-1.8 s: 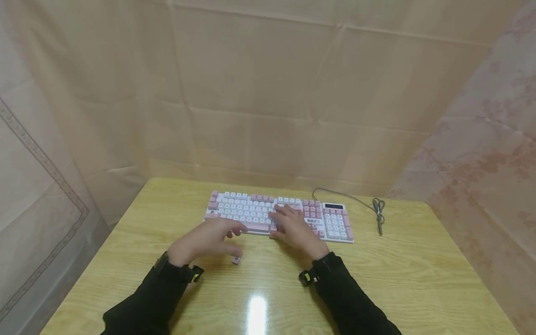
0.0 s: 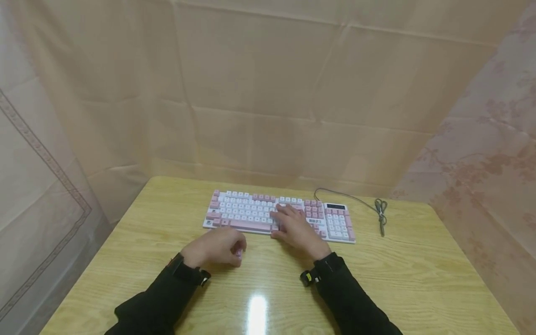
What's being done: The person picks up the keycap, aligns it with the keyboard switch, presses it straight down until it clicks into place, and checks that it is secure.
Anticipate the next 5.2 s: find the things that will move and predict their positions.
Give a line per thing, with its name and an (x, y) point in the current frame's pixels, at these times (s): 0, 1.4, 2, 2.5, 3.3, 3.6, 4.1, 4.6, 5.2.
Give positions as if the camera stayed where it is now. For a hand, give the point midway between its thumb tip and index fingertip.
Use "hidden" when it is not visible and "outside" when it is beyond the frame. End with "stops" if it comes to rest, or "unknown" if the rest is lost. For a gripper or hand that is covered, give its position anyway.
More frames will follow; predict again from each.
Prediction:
medium pink keycap: (239, 254) (237, 241) (237, 245) (235, 246) (236, 241) (234, 244) (233, 245) (233, 242) (233, 234)
left hand: (243, 257) (242, 243) (237, 247) (240, 249) (240, 243) (238, 247) (236, 247) (235, 246) (235, 237)

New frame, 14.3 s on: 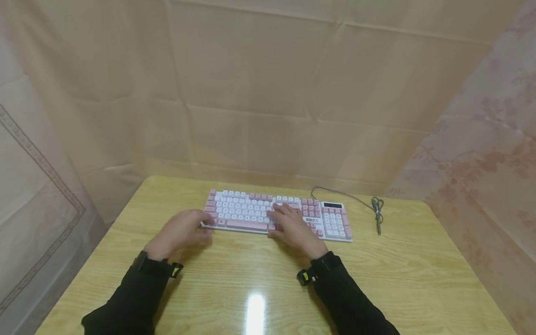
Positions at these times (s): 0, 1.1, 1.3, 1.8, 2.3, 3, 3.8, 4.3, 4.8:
small pink keycap: hidden (207, 239) (207, 240) (205, 239) (201, 233) (203, 231) (204, 225) (204, 220) (204, 220)
left hand: (214, 232) (209, 239) (210, 242) (210, 241) (208, 240) (206, 235) (205, 229) (207, 221) (208, 221)

